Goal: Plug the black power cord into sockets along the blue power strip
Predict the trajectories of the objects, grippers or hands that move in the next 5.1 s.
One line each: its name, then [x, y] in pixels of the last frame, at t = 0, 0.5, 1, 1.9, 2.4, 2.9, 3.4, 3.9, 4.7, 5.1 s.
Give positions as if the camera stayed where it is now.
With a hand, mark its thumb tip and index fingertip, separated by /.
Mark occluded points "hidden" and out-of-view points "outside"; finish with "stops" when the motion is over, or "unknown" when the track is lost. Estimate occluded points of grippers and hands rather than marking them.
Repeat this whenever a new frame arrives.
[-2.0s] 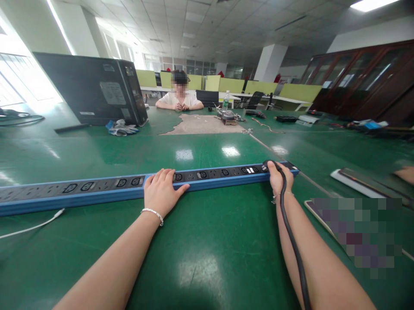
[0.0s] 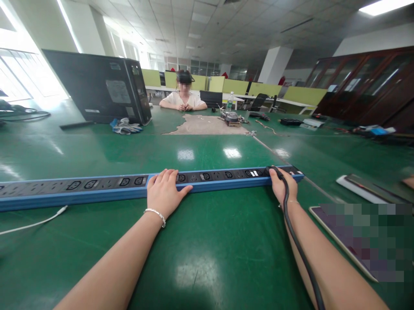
black power cord with plug: [289, 223] [297, 225] [305, 227] [298, 225] [299, 224] [301, 226] [302, 225] [300, 225] [296, 224] [294, 224]

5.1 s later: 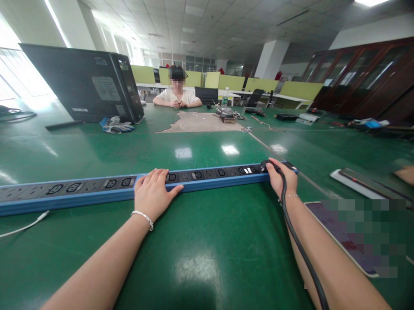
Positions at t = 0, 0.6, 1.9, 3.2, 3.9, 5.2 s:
black power cord with plug: [288, 221] [287, 222] [282, 225] [262, 226] [248, 224] [252, 225]
right hand: [269, 165]/[270, 160] [267, 166]/[267, 161] [266, 168]/[267, 164] [241, 167]/[239, 161] [234, 172]/[232, 163] [233, 171]/[233, 164]

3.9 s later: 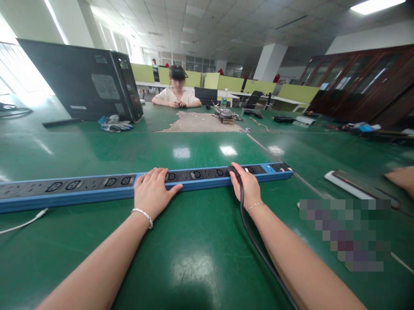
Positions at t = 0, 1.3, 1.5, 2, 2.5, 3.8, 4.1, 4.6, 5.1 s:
black power cord with plug: [245, 223] [249, 224] [250, 225] [249, 224] [269, 223] [192, 227] [192, 227] [188, 229] [188, 227]
right hand: [232, 173]/[231, 164] [231, 171]/[231, 165] [230, 170]/[232, 165] [231, 171]/[230, 167] [252, 164]/[247, 162] [178, 172]/[182, 167] [179, 171]/[183, 168] [181, 176]/[184, 169] [181, 178]/[184, 169]

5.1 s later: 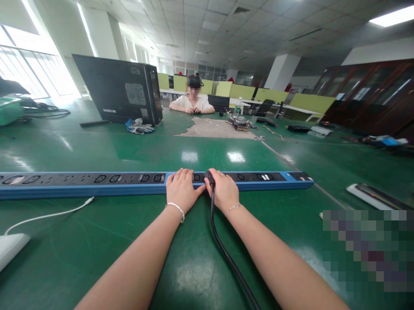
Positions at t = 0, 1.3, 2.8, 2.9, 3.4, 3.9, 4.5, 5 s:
black power cord with plug: [213, 226] [209, 229] [209, 225] [208, 225] [207, 224] [177, 215] [154, 223] [153, 226]
left hand: [204, 184]/[194, 172] [209, 181]/[214, 173] [213, 179]/[212, 173] [212, 178]/[211, 173] [211, 178]/[210, 171] [194, 164]/[188, 154] [174, 173]/[170, 165] [174, 177]/[171, 169]
right hand: [207, 179]/[208, 171] [218, 190]/[213, 175] stops

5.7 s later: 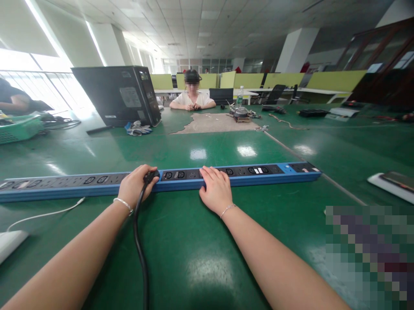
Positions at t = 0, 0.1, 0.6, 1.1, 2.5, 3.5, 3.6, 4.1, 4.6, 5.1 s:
black power cord with plug: [136, 226] [137, 227] [138, 225] [139, 229] [142, 232] [87, 243] [92, 242] [94, 246] [100, 252] [103, 252]
left hand: [157, 178]/[156, 171] [157, 178]/[156, 171] [157, 177]/[156, 171] [152, 178]/[156, 169] [158, 172]/[153, 174] [103, 173]/[97, 176] [107, 172]/[101, 175] [118, 173]/[108, 175] stops

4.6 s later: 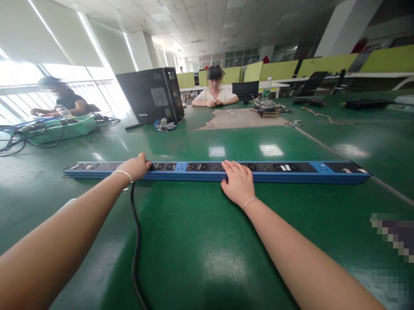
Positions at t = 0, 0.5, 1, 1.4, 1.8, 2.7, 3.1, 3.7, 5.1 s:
black power cord with plug: [138, 224] [140, 225] [136, 226] [137, 223] [147, 223] [167, 222] [169, 223] [170, 223] [169, 215]
right hand: [225, 178]/[222, 164] [225, 178]/[221, 164] [225, 178]/[222, 164] [226, 179]/[222, 164] [226, 178]/[221, 164] [225, 179]/[222, 164] [225, 179]/[221, 164] [225, 179]/[222, 164] [206, 183]/[203, 166]

